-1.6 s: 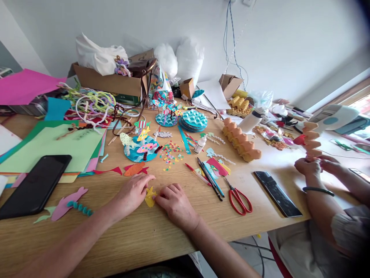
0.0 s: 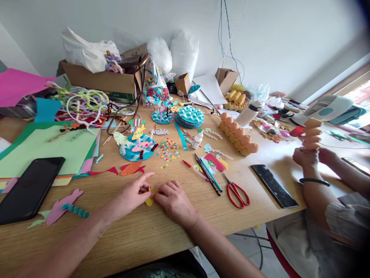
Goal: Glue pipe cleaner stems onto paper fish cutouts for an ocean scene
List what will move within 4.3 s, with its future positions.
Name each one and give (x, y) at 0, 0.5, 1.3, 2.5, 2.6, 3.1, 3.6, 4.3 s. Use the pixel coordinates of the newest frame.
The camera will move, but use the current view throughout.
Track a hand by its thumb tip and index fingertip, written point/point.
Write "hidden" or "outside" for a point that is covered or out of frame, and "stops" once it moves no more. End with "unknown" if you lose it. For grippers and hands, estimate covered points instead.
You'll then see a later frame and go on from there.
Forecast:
yellow paper starfish: (150, 195) (149, 196) (144, 191) (145, 191) (146, 188) stops
right hand: (155, 198)/(154, 198) (155, 197)/(155, 198) (153, 196)/(153, 198) (149, 198)/(153, 201) (149, 195)/(153, 197) (151, 191)/(153, 195) (151, 193)/(152, 195) (150, 194)/(154, 195)

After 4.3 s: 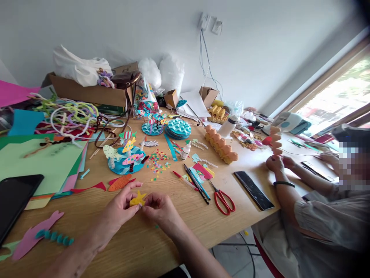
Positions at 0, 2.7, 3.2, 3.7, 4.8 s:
yellow paper starfish: (139, 199) (191, 149) (191, 149) (192, 147) hidden
right hand: (141, 208)/(145, 209) (192, 150)/(193, 149) (192, 149)/(193, 148) (196, 145)/(197, 146) (168, 191)/(165, 196)

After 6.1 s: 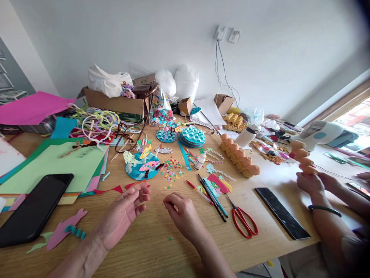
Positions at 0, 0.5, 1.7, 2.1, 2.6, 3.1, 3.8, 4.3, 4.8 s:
left hand: (142, 191)/(146, 184) (140, 191)/(135, 200) (140, 196)/(136, 205) (138, 192)/(143, 189) (145, 202)/(138, 206) (144, 197)/(137, 209) (143, 193)/(151, 196) (166, 235)/(162, 239) (138, 229)/(143, 228)
right hand: (166, 203)/(163, 207) (159, 201)/(156, 207) (164, 199)/(158, 202) (164, 199)/(159, 202) (165, 198)/(160, 201) (164, 200)/(159, 202) (153, 204)/(152, 197) (188, 210)/(189, 228) (210, 244)/(209, 245)

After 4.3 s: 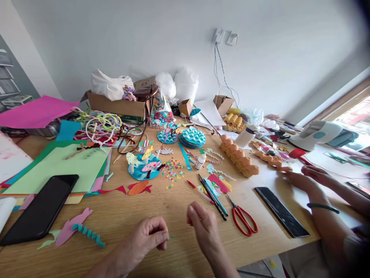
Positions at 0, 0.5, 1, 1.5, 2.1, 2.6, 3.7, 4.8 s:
orange paper fish: (139, 188) (139, 188) (139, 188) (140, 187) (134, 199) (145, 204) (144, 193) (144, 191)
left hand: (169, 231)/(165, 236) (141, 227)/(147, 226) (127, 198)/(128, 190) (128, 196)/(131, 191) (134, 193)/(139, 199) (148, 205)/(151, 205) (142, 195)/(143, 179) (146, 191)/(146, 191)
right hand: (189, 208)/(190, 225) (211, 240)/(210, 241) (155, 190)/(151, 183) (148, 187)/(143, 183) (146, 224)/(130, 220) (153, 212)/(152, 203) (165, 194)/(162, 186) (155, 198)/(155, 202)

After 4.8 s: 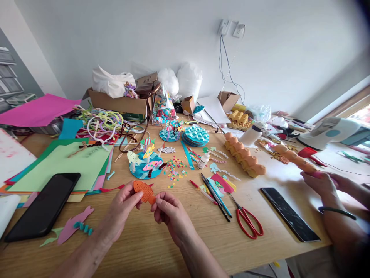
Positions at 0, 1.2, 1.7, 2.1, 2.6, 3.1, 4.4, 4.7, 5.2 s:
orange paper fish: (144, 192) (150, 202) (155, 214) (157, 212) (157, 211) (157, 217) (156, 212) stops
small white glue bottle: (204, 160) (204, 160) (204, 160) (204, 160) (204, 158) (170, 206) (177, 197) (175, 199) (172, 200)
left hand: (147, 191)/(146, 191) (150, 201)/(148, 204) (147, 220)/(153, 215) (148, 223)/(159, 228) (147, 220)/(158, 220) (162, 202)/(167, 190) (143, 221)/(158, 218) (147, 221)/(159, 217) (147, 222)/(160, 218)
right hand: (155, 199)/(156, 203) (159, 202)/(158, 207) (159, 206)/(156, 209) (193, 182)/(192, 183) (201, 160)/(204, 159) (169, 213)/(163, 203) (172, 202)/(174, 196) (168, 204)/(171, 199) (165, 205)/(169, 201)

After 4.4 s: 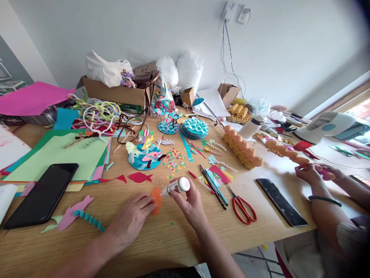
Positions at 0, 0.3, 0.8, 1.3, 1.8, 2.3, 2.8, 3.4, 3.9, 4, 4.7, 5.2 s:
right hand: (171, 190)/(173, 186) (167, 193)/(170, 188) (164, 194)/(168, 190) (163, 196)/(166, 192) (162, 195)/(166, 194) (162, 195)/(166, 193) (163, 193)/(167, 191) (162, 192)/(167, 189) (161, 194)/(166, 190) (162, 195)/(166, 191) (163, 192)/(168, 188) (162, 196)/(167, 192)

